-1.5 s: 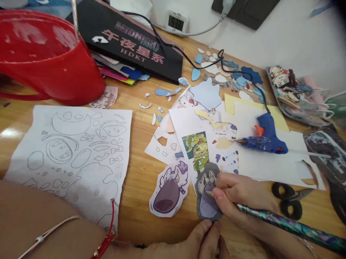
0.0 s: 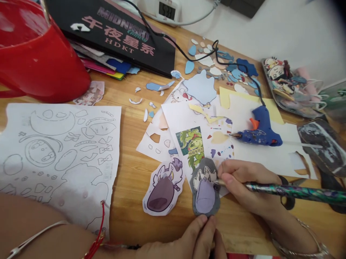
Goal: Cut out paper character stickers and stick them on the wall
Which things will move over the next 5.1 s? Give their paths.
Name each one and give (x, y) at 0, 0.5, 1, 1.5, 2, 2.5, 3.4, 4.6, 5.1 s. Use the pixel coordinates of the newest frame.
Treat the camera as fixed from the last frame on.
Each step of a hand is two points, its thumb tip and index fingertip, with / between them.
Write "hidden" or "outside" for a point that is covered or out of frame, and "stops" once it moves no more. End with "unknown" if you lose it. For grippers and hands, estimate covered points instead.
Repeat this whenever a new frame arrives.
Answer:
green and purple patterned pencil: (284, 191) (290, 204) (297, 202) (296, 195) (296, 201) (293, 206) (284, 239) (283, 233) (284, 228)
left hand: (207, 242)/(220, 235) (199, 250)/(221, 241) outside/(218, 243) outside/(219, 245) (203, 255)/(220, 238) (202, 252)/(221, 240) outside/(223, 238) outside/(226, 240) outside/(223, 239)
right hand: (222, 172)/(237, 192) (218, 174)/(232, 196) (217, 175)/(229, 195) (219, 177)/(231, 196) (222, 184)/(245, 200) (222, 190)/(250, 204) (205, 203)/(230, 225) (211, 211)/(239, 228) unknown

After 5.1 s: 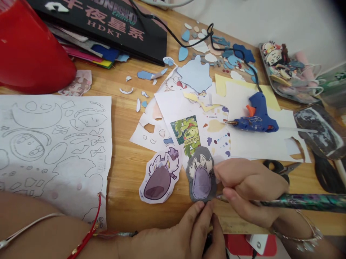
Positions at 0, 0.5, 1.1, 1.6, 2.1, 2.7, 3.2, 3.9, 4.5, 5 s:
green and purple patterned pencil: (279, 206) (280, 202) (282, 197) (283, 186) (280, 194) (277, 205) (275, 199) (271, 186) (272, 196) (272, 192)
left hand: (201, 245)/(220, 221) (202, 255)/(219, 220) (196, 255)/(222, 227) (200, 256)/(219, 224) outside/(225, 234) outside/(222, 228) outside/(222, 228) outside/(222, 229) outside/(226, 239) outside/(223, 237)

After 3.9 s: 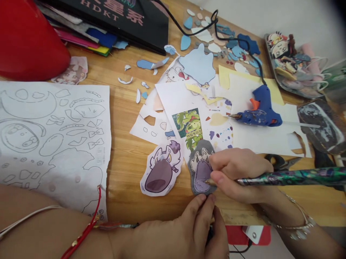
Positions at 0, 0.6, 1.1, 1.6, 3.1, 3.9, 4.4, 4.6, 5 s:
green and purple patterned pencil: (278, 178) (279, 188) (279, 185) (278, 183) (278, 179) (275, 183) (274, 182) (274, 181) (274, 178)
left hand: (217, 252)/(223, 221) outside/(227, 230) outside/(224, 229) (216, 254)/(225, 229) (222, 255)/(224, 229) (216, 256)/(222, 229) (218, 257)/(225, 230) (219, 257)/(226, 231) (212, 252)/(223, 232)
right hand: (209, 171)/(241, 186) (207, 170)/(239, 187) (212, 169)/(246, 184) (213, 169)/(244, 183) (216, 171)/(249, 183) (210, 174)/(242, 188) (212, 175)/(246, 185) (214, 173)/(249, 184) (215, 172)/(249, 183)

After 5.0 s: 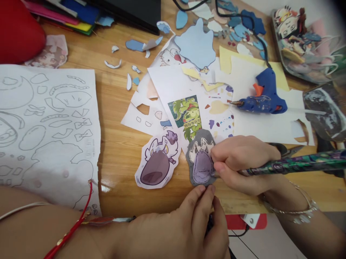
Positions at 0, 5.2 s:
green and purple patterned pencil: (281, 166) (248, 116)
black eyeshadow palette: (125, 9) outside
left hand: (211, 242)/(223, 221) outside
right hand: (215, 162)/(252, 172) (288, 104)/(277, 110)

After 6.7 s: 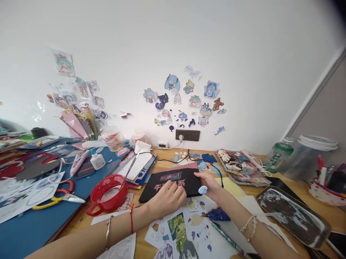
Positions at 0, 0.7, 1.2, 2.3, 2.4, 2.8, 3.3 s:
left hand: (180, 196)/(183, 191) (177, 202)/(179, 194) (181, 208)/(178, 196) (179, 165)/(177, 159) (179, 168)/(177, 161) (172, 156)/(172, 153) (173, 151)/(171, 147)

